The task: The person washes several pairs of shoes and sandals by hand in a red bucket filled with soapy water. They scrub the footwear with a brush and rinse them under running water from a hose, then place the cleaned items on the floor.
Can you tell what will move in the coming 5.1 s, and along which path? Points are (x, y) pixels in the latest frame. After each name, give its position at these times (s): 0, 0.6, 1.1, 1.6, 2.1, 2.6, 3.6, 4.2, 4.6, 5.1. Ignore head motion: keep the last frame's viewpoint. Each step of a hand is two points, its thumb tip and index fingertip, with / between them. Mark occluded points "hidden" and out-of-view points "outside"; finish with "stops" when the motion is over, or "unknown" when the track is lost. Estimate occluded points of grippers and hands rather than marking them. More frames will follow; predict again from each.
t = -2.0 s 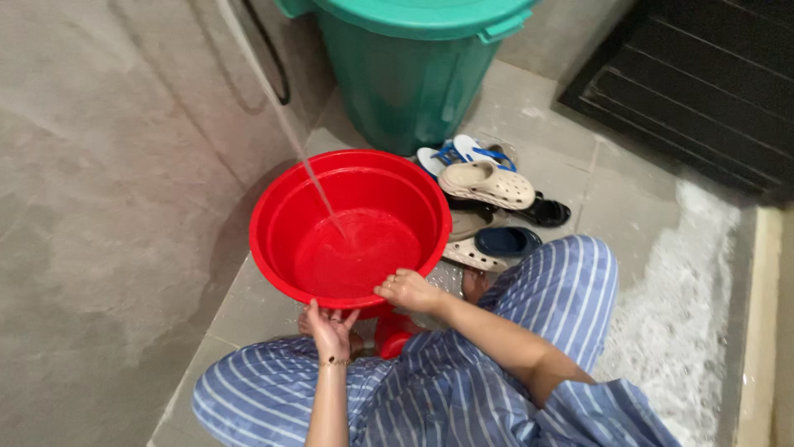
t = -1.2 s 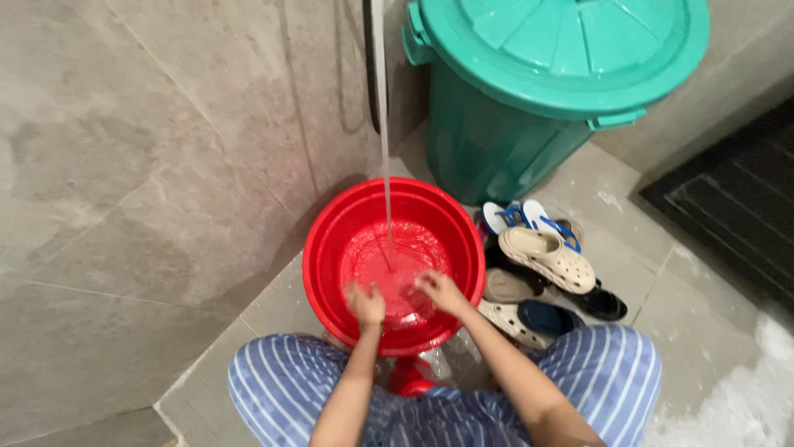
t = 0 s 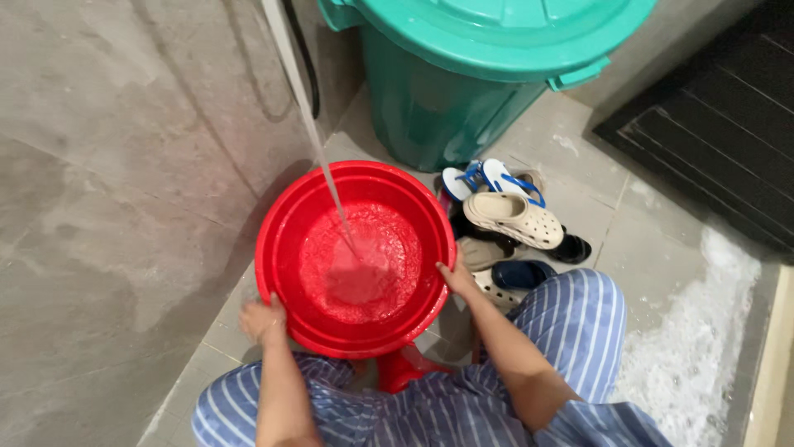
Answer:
red plastic basin: (356, 258) (359, 262) (532, 235) (568, 233) (550, 235) (373, 223) (359, 251) (345, 287) (343, 255) (329, 267)
cream perforated clog: (514, 220) (514, 220) (514, 220) (514, 220) (514, 220) (514, 220) (514, 220) (534, 243) (543, 241) (534, 211)
left hand: (276, 294)/(264, 294) (271, 294)/(262, 299) (399, 286)/(387, 271) (395, 295)/(386, 280) (391, 297)/(381, 283) (320, 298)/(299, 301) (298, 300)/(273, 296) (434, 337)/(437, 320) (331, 283)/(321, 269) (294, 342)/(261, 351)
right hand: (433, 259)/(457, 231) (453, 271)/(472, 244) (625, 248)/(661, 196) (601, 293)/(560, 276) (600, 305)/(574, 286) (467, 227)/(484, 191) (357, 2)/outside (521, 230)/(531, 229) (508, 227)/(514, 233) (503, 225)/(512, 228)

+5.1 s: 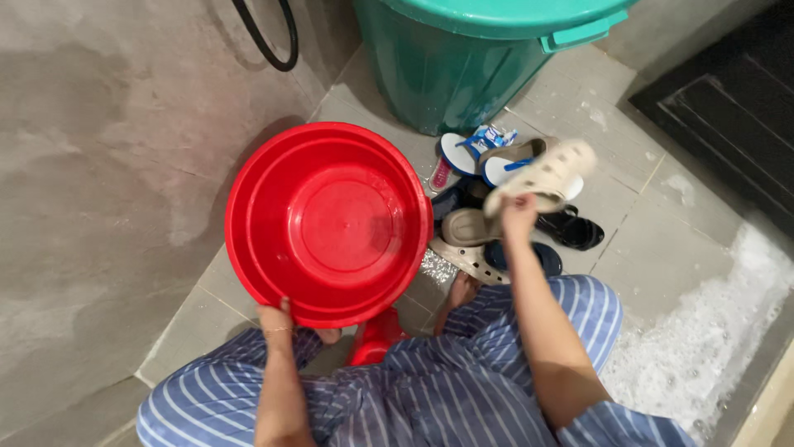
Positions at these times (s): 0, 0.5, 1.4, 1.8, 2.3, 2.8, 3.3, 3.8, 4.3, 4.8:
cream perforated clog: (542, 178) (327, 214) (290, 202) (277, 179) (255, 166) (255, 166) (252, 170) (269, 184) stops
cream perforated clog: (469, 261) (469, 261) (489, 236) (453, 174) (361, 170) (309, 161) stops
white and blue flip-flop: (509, 173) (509, 173) (509, 173) (509, 173) (509, 173) (509, 173) (521, 168) (501, 162) (364, 187) (357, 229)
left hand: (288, 295)/(257, 301) (327, 220)/(300, 211) (298, 211)/(274, 198) (294, 184)/(257, 164) (351, 160)/(332, 121) (308, 164)/(280, 154) (303, 157)/(265, 131) (356, 166)/(347, 153) (355, 182)/(350, 162) (372, 241)/(368, 214)
right hand: (510, 192)/(520, 195) (392, 267)/(397, 252) (522, 228)/(519, 219) (471, 197)/(449, 184) (393, 172)/(375, 175) (469, 160)/(472, 140) (508, 172)/(526, 153) (497, 168)/(496, 154) (380, 214)/(367, 197) (452, 154)/(470, 139)

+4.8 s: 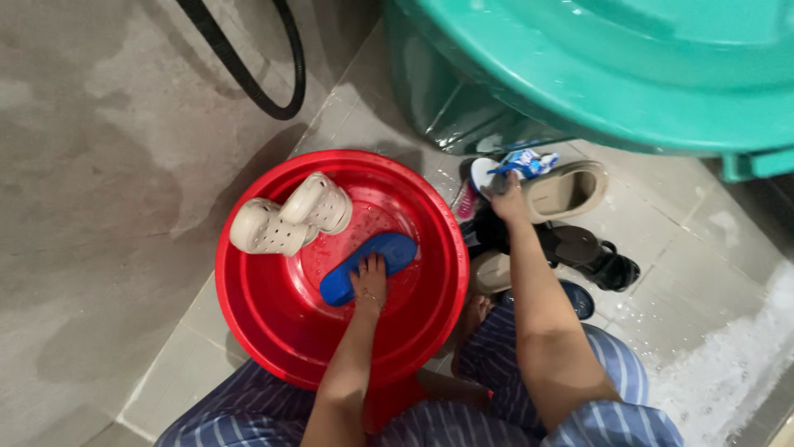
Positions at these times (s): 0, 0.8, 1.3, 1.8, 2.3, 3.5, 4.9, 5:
red plastic basin: (342, 269) (342, 269) (342, 269) (342, 269) (333, 274) hidden (268, 363) (268, 363)
cream perforated clog: (318, 205) (318, 205) (318, 205) (318, 205) (318, 205) (318, 205) (280, 359) (274, 360)
white and blue flip-flop: (367, 268) (329, 296) (280, 331) (258, 329) outside stops
white and blue flip-flop: (494, 178) (464, 222) (366, 329) (383, 310) (472, 220) hidden (330, 168) (319, 183)
left hand: (383, 279)/(379, 249) (331, 280)/(320, 267) (274, 307)/(270, 311) (266, 309)/(247, 311) (264, 308)/(203, 329) unknown
right hand: (483, 188)/(504, 169) (474, 202)/(466, 199) (358, 326)/(363, 319) (391, 289)/(385, 290) (495, 199)/(491, 201) unknown

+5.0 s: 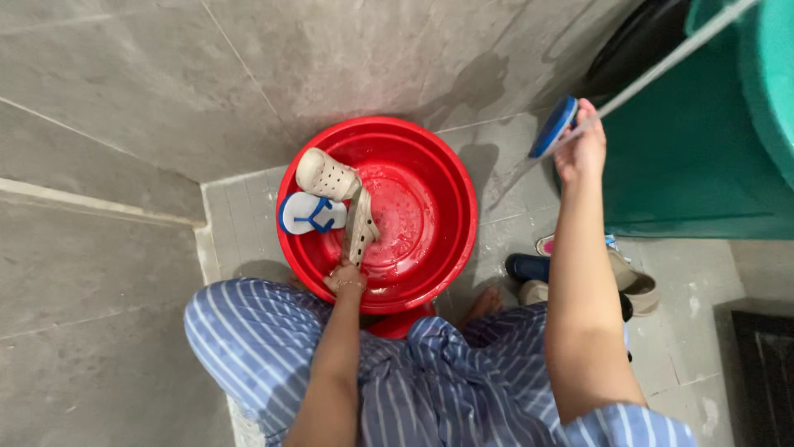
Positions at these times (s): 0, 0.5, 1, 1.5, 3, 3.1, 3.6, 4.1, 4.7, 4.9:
cream perforated clog: (326, 175) (326, 175) (326, 175) (326, 175) (326, 175) (326, 175) (339, 187) (332, 181) (329, 169) (329, 169)
cream perforated clog: (360, 226) (366, 213) (385, 200) (379, 155) (373, 155) (367, 145) stops
white and blue flip-flop: (311, 214) (311, 214) (311, 214) (311, 214) (311, 214) (311, 214) (311, 214) (311, 214) (327, 229) (329, 236)
white and blue flip-flop: (555, 127) (556, 157) (522, 189) (518, 204) (501, 213) (501, 215) (503, 213) (519, 250) (371, 269) (363, 266)
left hand: (365, 273)/(341, 248) (365, 249)/(348, 228) (385, 207)/(380, 178) (379, 149)/(363, 126) (364, 149)/(355, 122) (354, 146)/(341, 119) (332, 185)/(311, 164) (320, 183)/(294, 163) (315, 247)/(298, 234) (317, 255)/(295, 239)
right hand: (587, 109)/(583, 100) (564, 142)/(560, 138) (532, 178)/(528, 175) (522, 186)/(517, 183) (506, 191)/(503, 193) (504, 191)/(501, 193) (510, 192)/(508, 190) (506, 232)/(505, 225) (360, 272)/(361, 255) (348, 278)/(350, 251)

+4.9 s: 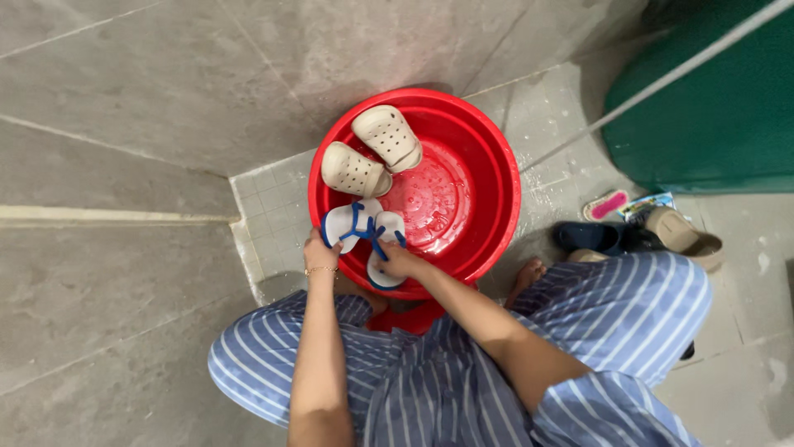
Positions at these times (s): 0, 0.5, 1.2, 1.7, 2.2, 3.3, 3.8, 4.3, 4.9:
red plastic basin: (414, 194) (393, 183) (357, 187) stops
white and blue flip-flop: (351, 223) (285, 214) stops
white and blue flip-flop: (387, 251) (316, 248) stops
tan slide sandal: (587, 257) (587, 257) (582, 270) (598, 165) (506, 153) (395, 163) (338, 201) (370, 222) (387, 258)
tan slide sandal: (682, 237) (682, 237) (682, 237) (682, 237) (675, 248) (536, 188) (484, 236) (534, 129) (501, 223)
left hand: (340, 242)/(318, 227) (342, 211)/(321, 190) (633, 265)/(637, 239) (604, 171)/(579, 155) (513, 154)/(482, 141) (373, 166)/(350, 153) (317, 207)/(301, 196) (356, 203)/(336, 188) (365, 206)/(357, 214)
right hand: (373, 265)/(373, 237) (459, 256)/(455, 228) (613, 287)/(624, 280) (631, 221)/(633, 221) (622, 224)/(649, 235) (521, 178)/(535, 162) (474, 219)/(462, 195) (549, 122)/(574, 111) (508, 220)/(514, 193)

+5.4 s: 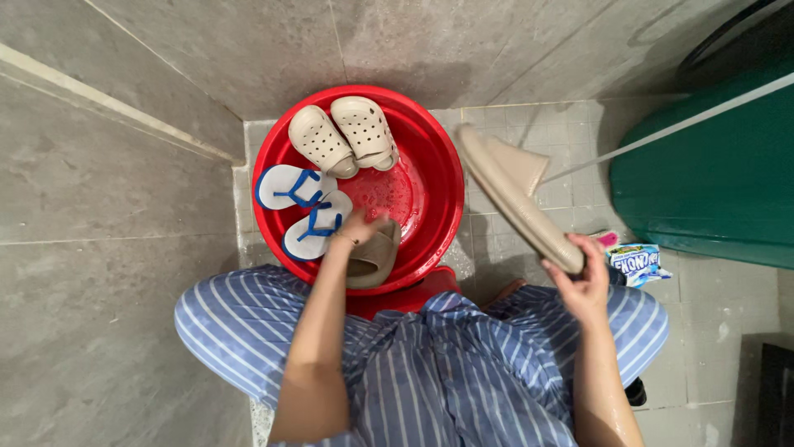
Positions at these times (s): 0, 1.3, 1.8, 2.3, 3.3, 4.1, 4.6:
tan slide sandal: (372, 255) (361, 224) (368, 212) (380, 222) (397, 258) stops
tan slide sandal: (519, 196) (422, 217) (416, 214) (424, 213) (416, 225) stops
navy slide sandal: (640, 380) (640, 380) (640, 380) (640, 380) (640, 380) (640, 249) (596, 187)
navy slide sandal: (576, 268) (576, 268) (576, 268) (576, 268) (576, 268) (576, 268) (621, 286)
left hand: (385, 216)/(367, 208) (368, 267)/(351, 240) (380, 261)/(370, 230) (371, 236)/(380, 208) (468, 226)/(475, 198) (591, 236)/(580, 221) (568, 198)/(549, 180)
right hand: (540, 260)/(564, 233) (437, 225)/(412, 197) (433, 226)/(414, 196) (439, 227)/(421, 200) (608, 271)/(609, 264) (611, 271)/(618, 254) (593, 247)/(615, 257)

